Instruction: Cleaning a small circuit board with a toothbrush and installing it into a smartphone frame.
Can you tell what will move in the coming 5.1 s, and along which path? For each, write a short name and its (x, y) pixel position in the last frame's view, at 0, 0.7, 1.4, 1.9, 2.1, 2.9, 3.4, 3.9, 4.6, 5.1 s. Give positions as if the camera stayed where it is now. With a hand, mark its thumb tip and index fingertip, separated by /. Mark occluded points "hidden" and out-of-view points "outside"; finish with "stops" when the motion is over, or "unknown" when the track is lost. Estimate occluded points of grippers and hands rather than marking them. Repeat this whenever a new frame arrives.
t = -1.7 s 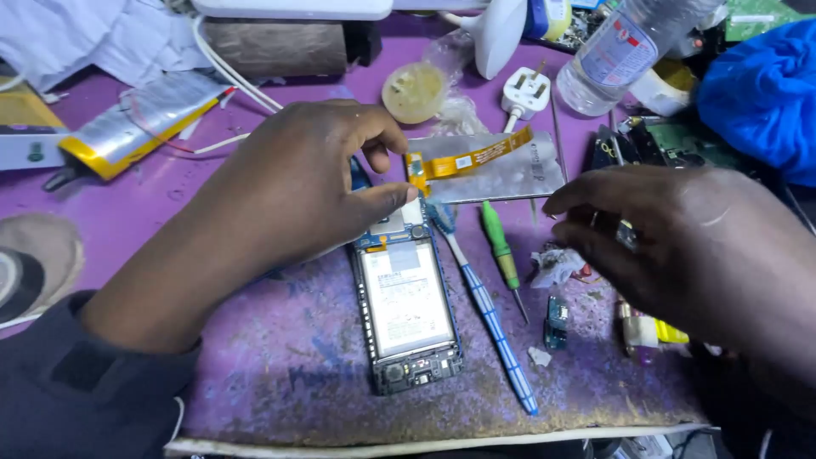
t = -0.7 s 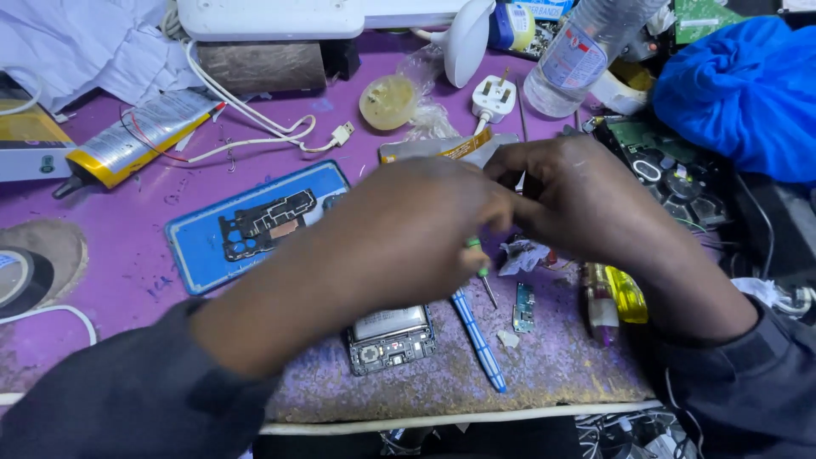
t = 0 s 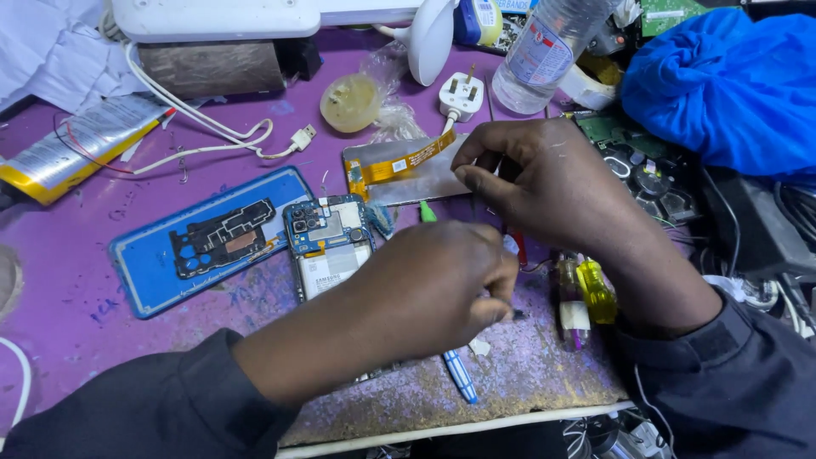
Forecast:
small blue circuit board: (513, 314) (482, 222) (459, 125) (537, 250) (545, 258) (532, 262) (530, 260) (522, 235) (503, 229) (493, 234)
blue and white toothbrush: (455, 367) (455, 367) (493, 269) (609, 206) (624, 205) (636, 214) (634, 216) (576, 230) (612, 289) (573, 277)
left hand: (506, 316)/(492, 313) (477, 231)/(461, 219) (440, 130)/(445, 123) (500, 257)/(540, 254) (499, 264)/(544, 260) (538, 292)/(555, 249) (539, 290)/(553, 252) (523, 260)/(547, 223) (515, 251)/(529, 229) (510, 270)/(539, 250)
right hand: (463, 176)/(457, 174) (528, 284)/(525, 272) (557, 326)/(516, 266) (565, 268)/(558, 300) (580, 282)/(550, 286) (558, 289)/(559, 287) (555, 294)/(558, 293) (606, 284)/(540, 269) (649, 324)/(642, 298) (612, 307)/(596, 280)

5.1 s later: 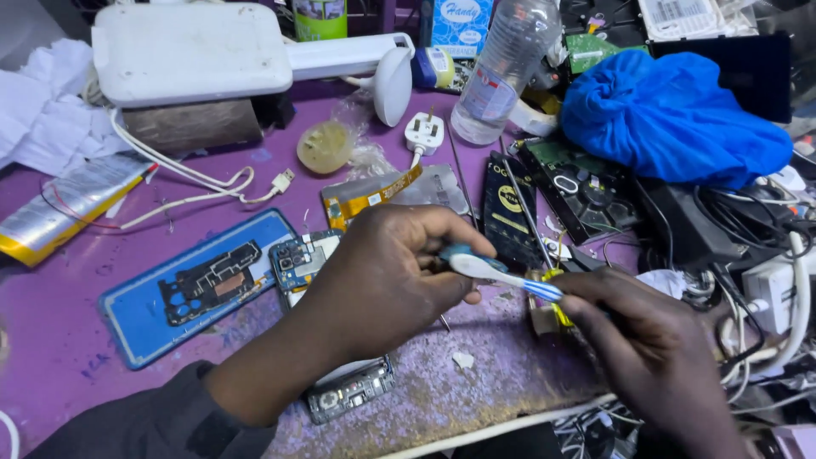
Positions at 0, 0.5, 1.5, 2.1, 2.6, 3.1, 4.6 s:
small blue circuit board: (456, 254) (453, 261) (490, 279) (491, 280) (492, 281) (492, 283) (475, 243)
blue and white toothbrush: (533, 287) (546, 294) (543, 228) (557, 227) (559, 227) (563, 230) (573, 310)
left hand: (472, 283)/(494, 263) (474, 280)/(485, 265) (498, 288)/(508, 269) (502, 290)/(511, 272) (501, 292)/(512, 272) (500, 291)/(510, 284) (481, 263)/(490, 238)
right hand: (566, 308)/(551, 286) (579, 317)/(565, 293) (523, 286)/(510, 281) (528, 283)/(513, 290) (530, 285)/(516, 286) (530, 289)/(518, 290) (613, 339)/(600, 308)

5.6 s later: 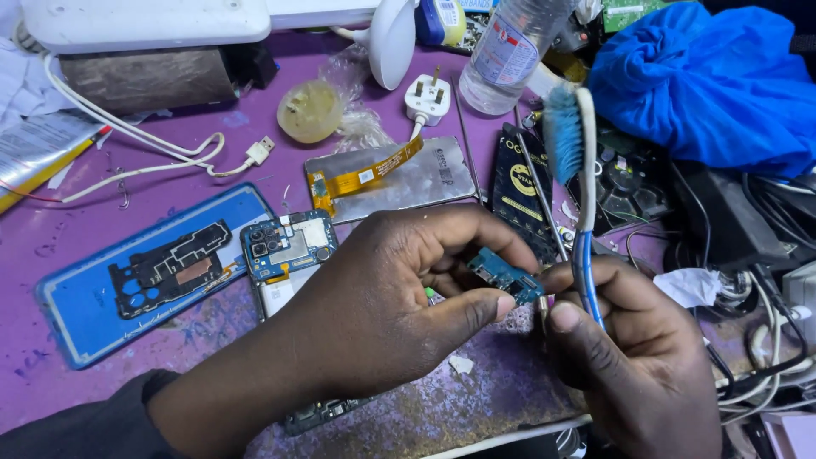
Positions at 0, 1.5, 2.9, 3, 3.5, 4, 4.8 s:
blue and white toothbrush: (583, 242) (595, 242) (582, 219) (584, 217) (582, 215) (586, 214) (592, 214)
left hand: (506, 304)/(530, 277) (509, 306)/(526, 284) (503, 292)/(535, 274) (500, 291)/(535, 273) (498, 295)/(535, 273) (497, 291)/(535, 273) (486, 252)/(532, 256)
right hand: (560, 309)/(546, 287) (551, 301)/(547, 293) (546, 288)/(539, 273) (548, 288)/(536, 271) (549, 289)/(536, 275) stops

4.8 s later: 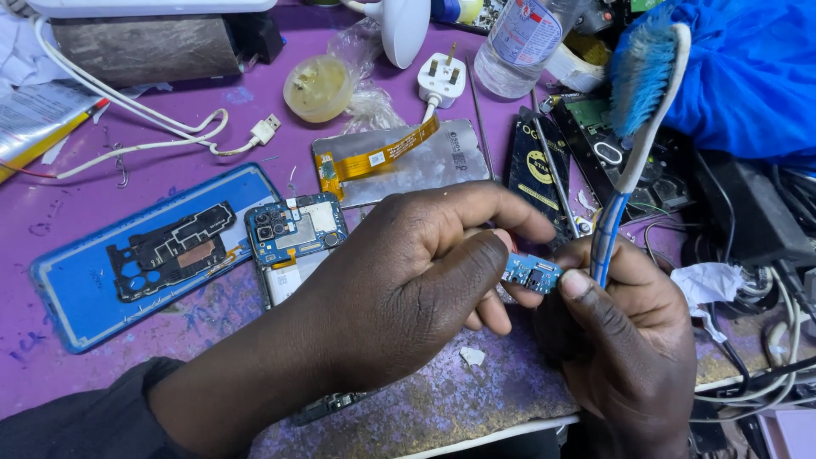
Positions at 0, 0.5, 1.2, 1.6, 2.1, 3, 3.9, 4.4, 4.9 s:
small blue circuit board: (528, 272) (532, 265) (533, 255) (520, 301) (505, 354) (501, 341) (519, 259) stops
blue and white toothbrush: (617, 201) (623, 197) (627, 194) (624, 195) (658, 181) outside (663, 234) (665, 242) (665, 250)
left hand: (507, 238)/(553, 245) (502, 261)/(546, 242) (495, 267)/(546, 241) (526, 258)/(544, 252) (501, 285)/(509, 272) (496, 360)/(497, 337) (512, 270)/(525, 260) (500, 294)/(533, 221) (532, 272)/(526, 256)
right hand: (573, 278)/(559, 266) (574, 274)/(558, 265) (578, 272)/(557, 261) (573, 273)/(554, 253) (601, 264)/(579, 253) (757, 359)/(700, 325) (554, 260)/(543, 246) (543, 267)/(559, 251) (542, 272)/(562, 253)

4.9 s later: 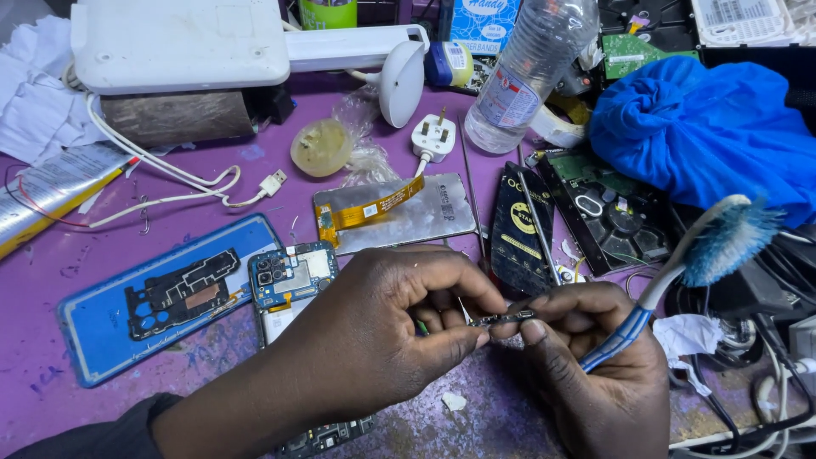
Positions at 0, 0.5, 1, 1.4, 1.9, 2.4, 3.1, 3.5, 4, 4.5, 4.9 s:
small blue circuit board: (501, 317) (497, 324) (496, 328) (495, 330) (495, 332) (496, 335) (488, 323) (489, 325) (490, 325) (396, 201) (337, 181)
blue and white toothbrush: (639, 314) (638, 317) (636, 317) (631, 318) (627, 320) (624, 321) (605, 299) (605, 298) (604, 300) (535, 270) (367, 200)
left hand: (507, 336)/(502, 320) (480, 330)/(496, 322) (489, 349)/(496, 329) (491, 348)/(499, 331) (494, 349)/(502, 335) (496, 353)/(502, 339) (480, 345)/(499, 315) (483, 348)/(498, 318) (485, 350)/(499, 317) (401, 222)/(408, 190) (231, 75)/(174, 87)
right hand: (525, 330)/(544, 312) (522, 338)/(540, 326) (519, 341)/(538, 328) (519, 343)/(536, 330) (517, 343)/(533, 330) (517, 346)/(532, 333) (502, 349)/(523, 329) (501, 350)/(525, 332) (503, 351)/(528, 331) (551, 340)/(564, 280) (407, 211)/(369, 186)

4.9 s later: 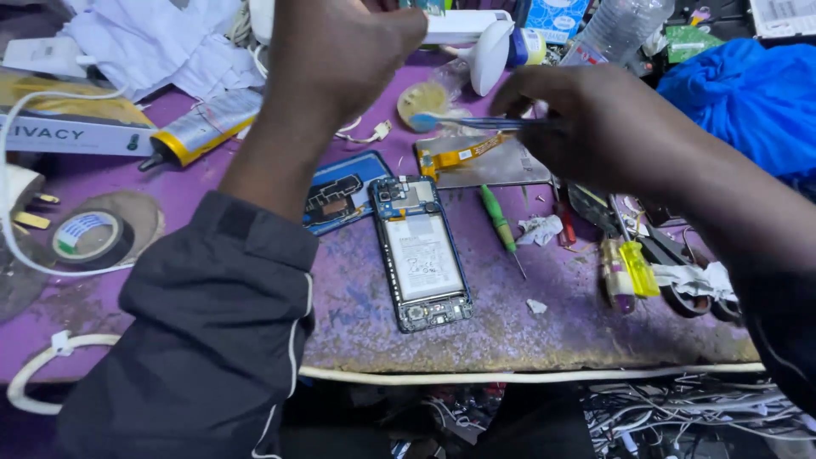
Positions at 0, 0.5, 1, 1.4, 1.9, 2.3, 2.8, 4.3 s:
small blue circuit board: (488, 100) (437, 77) (535, 170) (498, 202) (470, 325) (466, 327) (461, 304) (451, 309)
blue and white toothbrush: (497, 124) (474, 148) (468, 158) (463, 166) stops
left hand: (411, 22)/(378, 25) (434, 95)/(445, 73) (532, 201)/(532, 177) (488, 222)/(482, 212) (454, 337)/(474, 306) (451, 337)/(455, 287) (444, 294)/(448, 270) (432, 323)/(433, 305)
right hand: (527, 135)/(499, 114) (483, 127)/(468, 115) (539, 201)/(558, 152) (572, 348)/(569, 341) (546, 352)/(547, 319) (490, 343)/(485, 317) (482, 317)/(477, 291) (472, 320)/(465, 293)

